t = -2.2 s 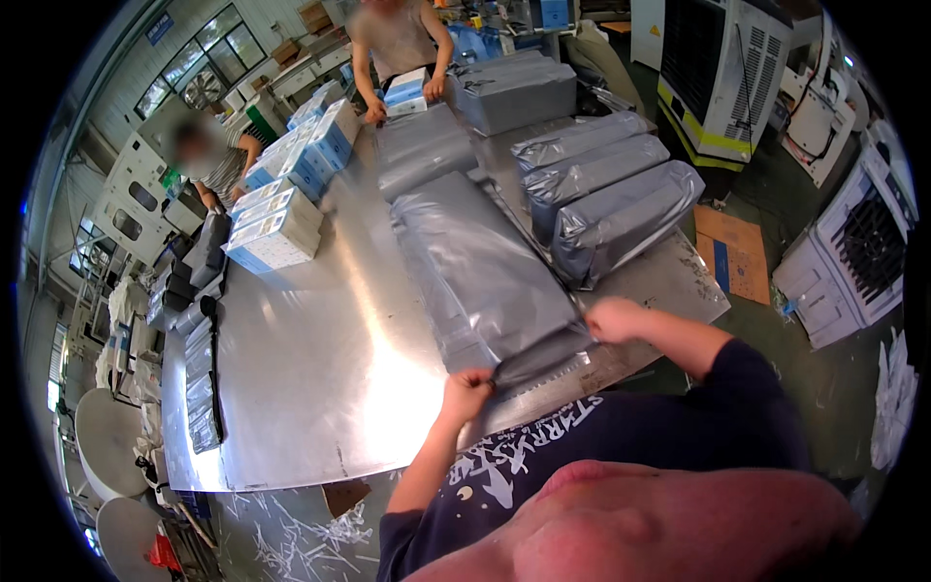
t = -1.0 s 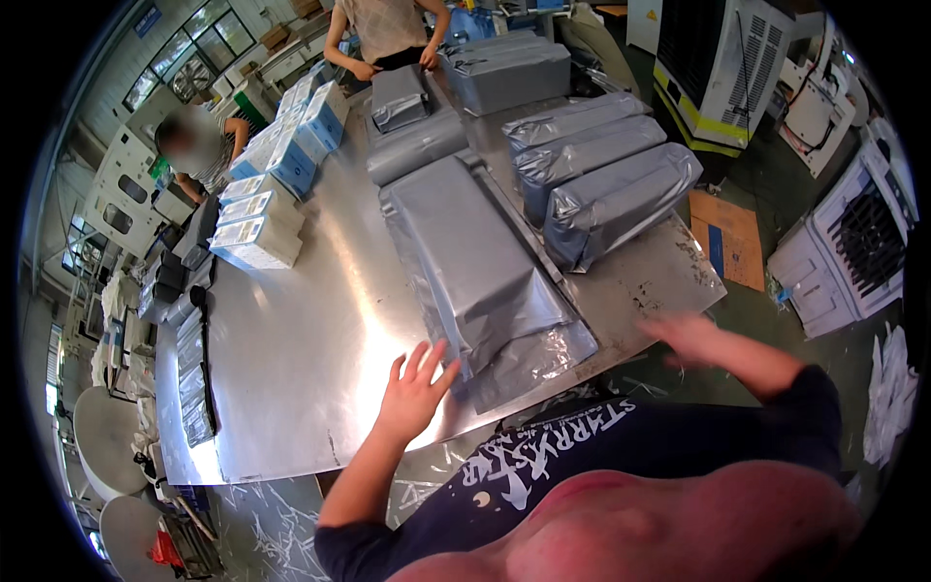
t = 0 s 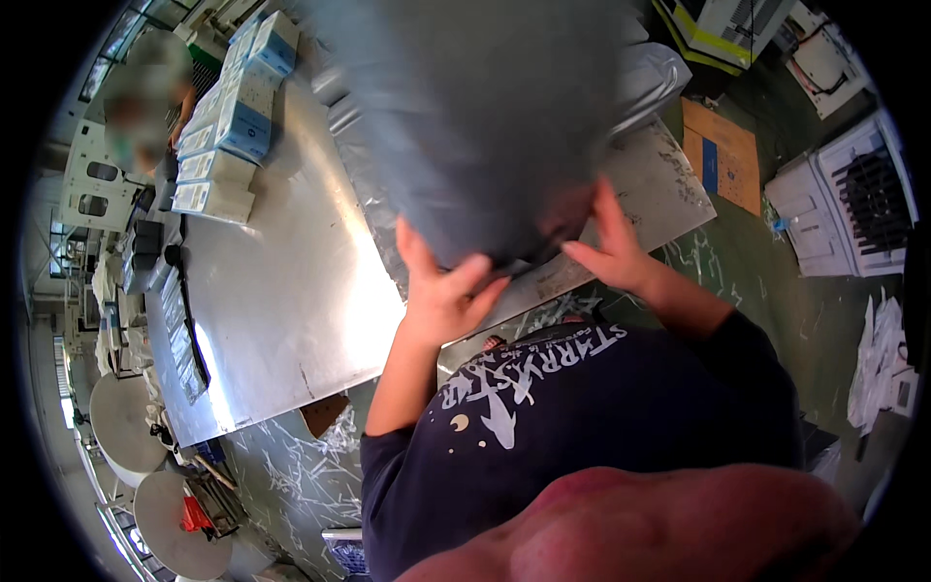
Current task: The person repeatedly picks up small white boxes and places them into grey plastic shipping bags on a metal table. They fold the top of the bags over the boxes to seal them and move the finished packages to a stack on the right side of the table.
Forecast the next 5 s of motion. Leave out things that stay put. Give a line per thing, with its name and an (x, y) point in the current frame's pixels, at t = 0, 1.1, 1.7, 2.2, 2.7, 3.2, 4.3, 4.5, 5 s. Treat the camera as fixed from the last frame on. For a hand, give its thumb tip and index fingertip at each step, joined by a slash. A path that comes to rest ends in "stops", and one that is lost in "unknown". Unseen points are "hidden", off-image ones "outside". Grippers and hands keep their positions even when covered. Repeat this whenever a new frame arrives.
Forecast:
grey plastic shipping bag: (473, 124) (605, 101) stops
grey plastic shipping bag: hidden (460, 145) (460, 145) (460, 145) (416, 133) (387, 160) (429, 172) (426, 179) (421, 184)
blue and white tissue pack: (212, 201) (268, 253) (407, 258) (468, 277) (471, 258) (471, 258) hidden hidden hidden
left hand: (499, 274)/(496, 245) (250, 341)/(250, 314) (403, 341)/(339, 307) (377, 217)/(361, 202) (436, 188)/(426, 146) (394, 237)/(382, 213) (453, 305)/(451, 316) (463, 310)/(461, 323) (414, 328)/(409, 304)
right hand: (569, 246)/(586, 178) (393, 217)/(392, 203) (488, 234)/(467, 191) (499, 225)/(487, 213) (468, 128)/(463, 124) (490, 169)/(471, 152) (532, 301)/(527, 293) (499, 312)/(494, 297) (651, 310)/(634, 289)

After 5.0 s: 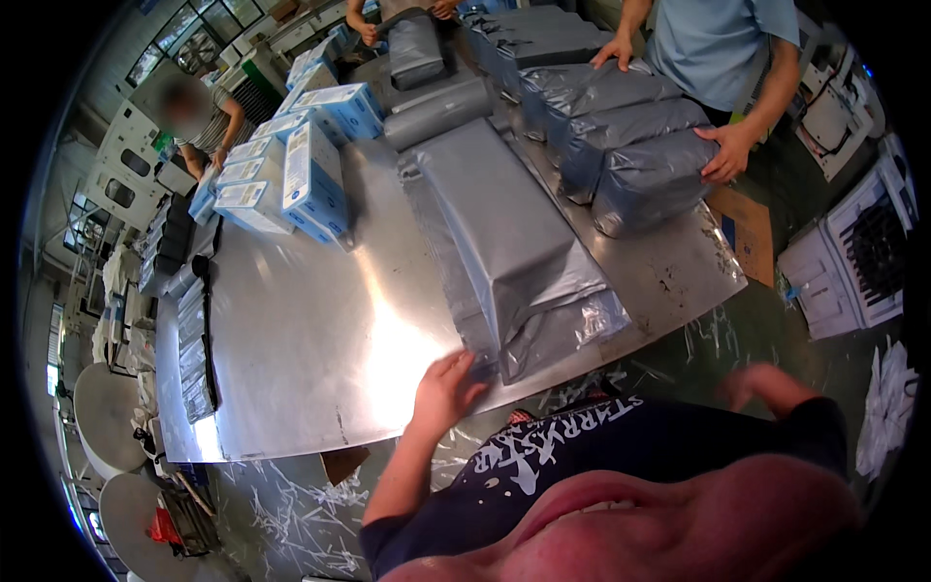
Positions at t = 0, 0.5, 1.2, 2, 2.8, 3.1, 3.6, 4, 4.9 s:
grey plastic shipping bag: (502, 240) (524, 260) (669, 214) (656, 194) (656, 194) (656, 194) (656, 194) hidden hidden
grey plastic shipping bag: hidden hidden (476, 203) (476, 203) (498, 223) (465, 197) (469, 204) (496, 248) (516, 284)
blue and white tissue pack: (314, 183) (314, 183) (314, 183) (526, 307) (554, 317) (554, 317) (554, 317) hidden hidden
left hand: (480, 380)/(478, 356) (505, 340)/(504, 353) (581, 206)/(580, 182) (437, 250)/(404, 230) (462, 284)/(464, 275) (456, 279)/(448, 267) (475, 320)/(464, 306) (498, 357)/(493, 348) (504, 391)/(504, 397)
right hand: (692, 368)/(677, 351) (595, 285)/(594, 291) (657, 269)/(669, 270) (539, 290)/(536, 262) (567, 268)/(560, 264) (545, 238)/(535, 214) (588, 288)/(588, 284) (616, 341)/(623, 337) (559, 338)/(560, 339)

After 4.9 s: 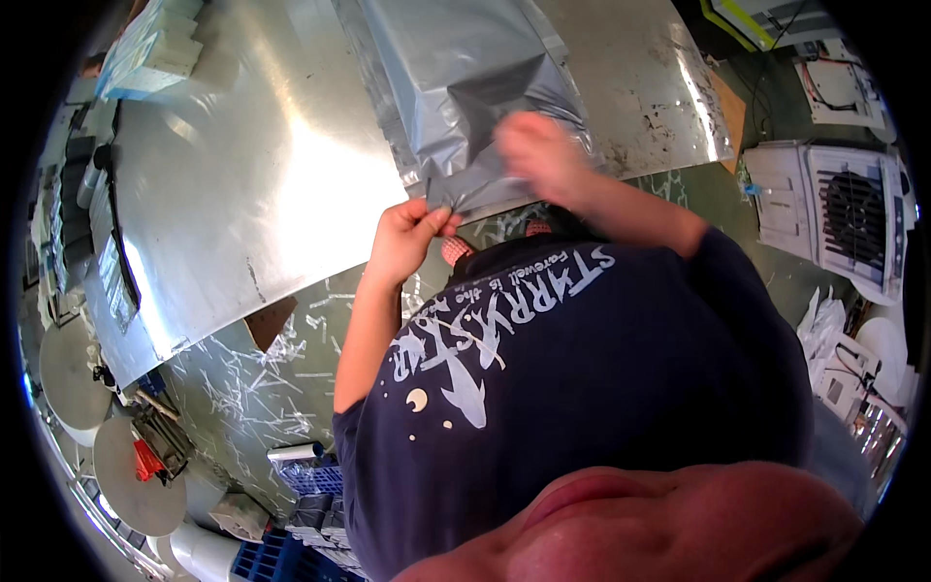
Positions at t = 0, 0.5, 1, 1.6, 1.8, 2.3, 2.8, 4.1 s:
grey plastic shipping bag: (465, 87) (450, 56) (486, 54) outside outside stops
grey plastic shipping bag: hidden hidden hidden (467, 43) (467, 43) (467, 43) outside outside
blue and white tissue pack: (145, 73) (145, 73) (145, 73) (143, 90) (208, 113) (373, 107) (537, 121) (537, 121)
left hand: (445, 217)/(446, 224) (408, 178)/(423, 172) (450, 128)/(442, 117) (155, 106)/(132, 107) (183, 212)/(179, 188) (280, 144)/(253, 112) (435, 45)/(418, 20) (390, 69)/(383, 64)
right hand: (520, 154)/(521, 156) (568, 125)/(565, 128) (566, 59)/(565, 15) outside outside (476, 169)/(451, 81) (490, 18)/(490, 15) (523, 42)/(522, 20)

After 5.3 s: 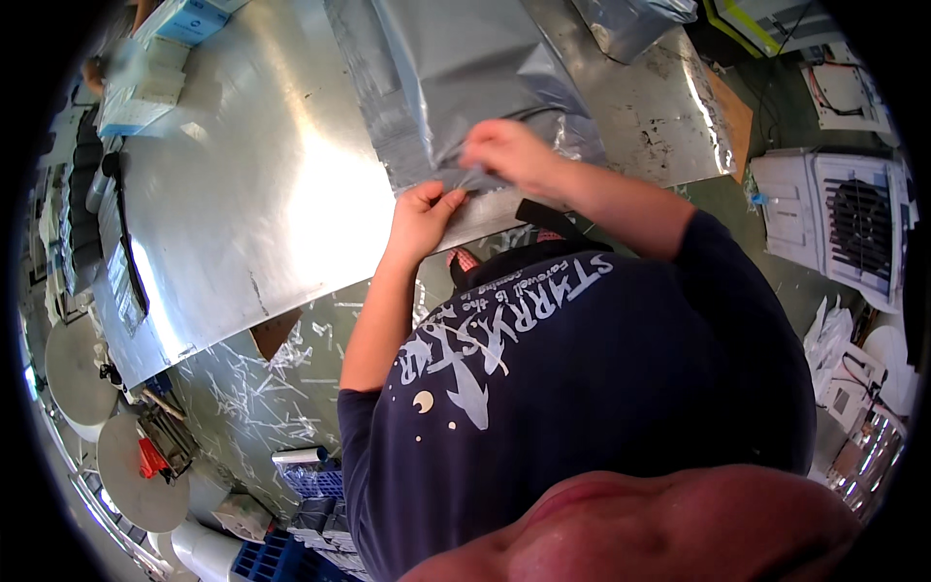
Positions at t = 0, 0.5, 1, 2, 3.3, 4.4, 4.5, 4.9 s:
grey plastic shipping bag: (473, 80) (453, 54) (478, 50) outside stops
grey plastic shipping bag: hidden hidden hidden (432, 38) (432, 38) (367, 42) (375, 24) (465, 77)
blue and white tissue pack: hidden hidden outside (174, 7) (391, 127) (505, 140) stops
left hand: (464, 199)/(460, 211) (426, 184)/(444, 165) (441, 118)/(429, 86) (229, 11)/outside (282, 83)/(276, 57) (400, 147)/(391, 142) (390, 127)/(382, 125) (436, 204)/(428, 194)
right hand: (487, 164)/(486, 163) (578, 125)/(561, 118) (572, 71)/(557, 43) (596, 13)/(600, 9) (480, 150)/(468, 91) (563, 95)/(558, 82) (542, 56)/(536, 40) (578, 166)/(578, 163)

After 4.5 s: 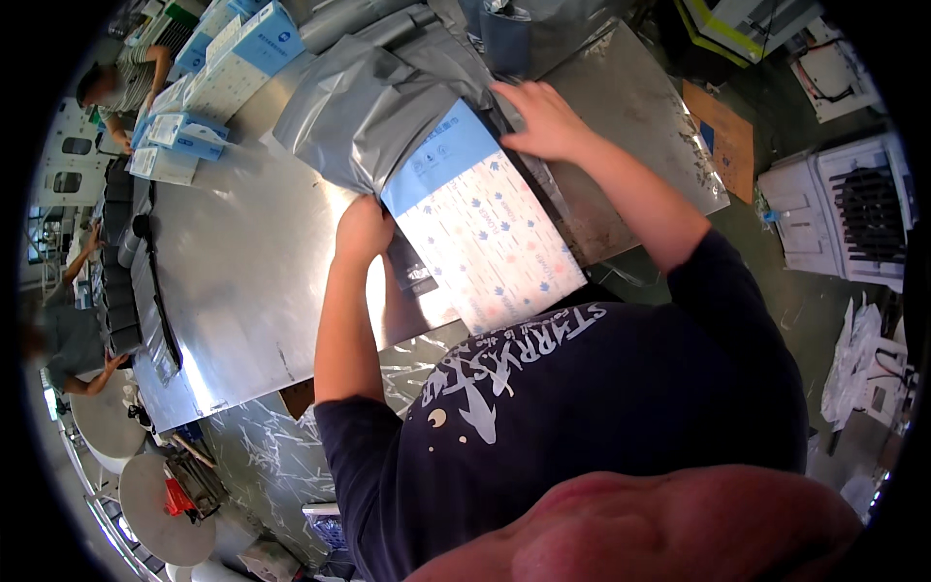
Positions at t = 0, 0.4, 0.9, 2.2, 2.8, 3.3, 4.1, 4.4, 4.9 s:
grey plastic shipping bag: (364, 116) (449, 160) (431, 170) (436, 125) (573, 34) (563, 46) stops
grey plastic shipping bag: hidden hidden hidden hidden (418, 130) (418, 130) (404, 102) (384, 94) (377, 111)
blue and white tissue pack: (244, 63) (244, 63) (244, 63) (244, 63) (224, 69) (251, 118) (453, 248) (469, 243) (469, 243)
left hand: (389, 213)/(384, 210) (435, 282)/(429, 272) (459, 283)/(459, 293) (437, 221)/(388, 175) (318, 19)/outside (200, 141)/(178, 131) (365, 159)/(361, 144) (377, 157)/(345, 143) (388, 219)/(352, 179)
right hand: (517, 128)/(509, 113) (562, 232)/(563, 229) (535, 263)/(534, 253) (537, 174)/(524, 143) (580, 80)/(587, 82) (432, 151)/(422, 115) (457, 137)/(458, 133) (462, 127)/(455, 119) (490, 154)/(484, 151)

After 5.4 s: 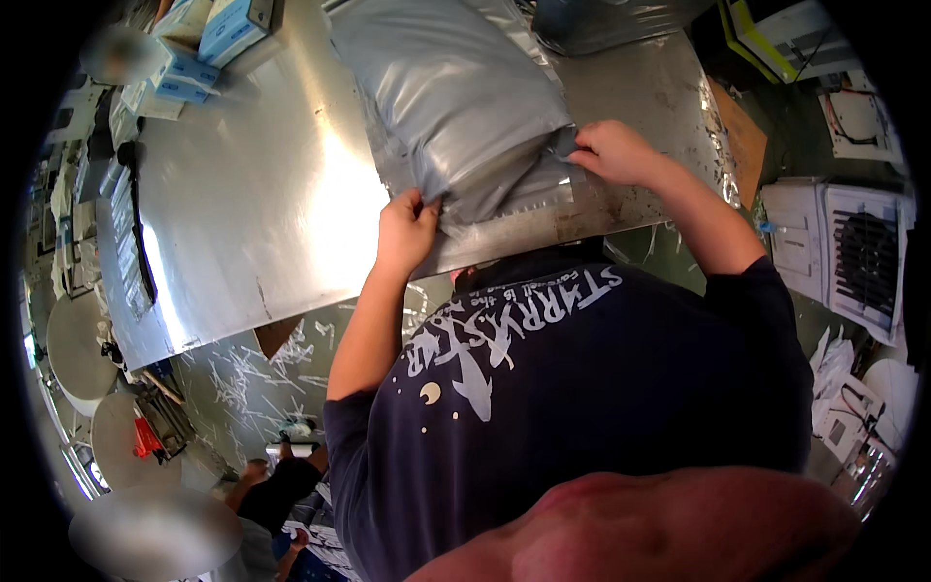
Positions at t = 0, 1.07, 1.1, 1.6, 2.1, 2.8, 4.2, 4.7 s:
grey plastic shipping bag: (451, 102) (435, 88) (439, 85) (490, 57) (644, 35) (630, 17) stops
grey plastic shipping bag: hidden hidden hidden hidden (447, 71) (447, 71) (435, 59) (432, 17)
blue and white tissue pack: (236, 29) (236, 29) (236, 29) (236, 29) (236, 29) (300, 168) (520, 223) (520, 223)
left hand: (435, 210)/(429, 212) (408, 222)/(433, 200) (407, 222)/(429, 200) (489, 170)/(463, 105) outside (238, 192)/(216, 175) (408, 139)/(404, 126) (412, 118)/(402, 106)
right hand: (591, 229)/(596, 226) (558, 161)/(542, 160) (552, 159)/(543, 156) (568, 136)/(579, 86) (630, 69)/(631, 64) (409, 115)/(406, 67) (545, 127)/(544, 122) (517, 70)/(520, 59)

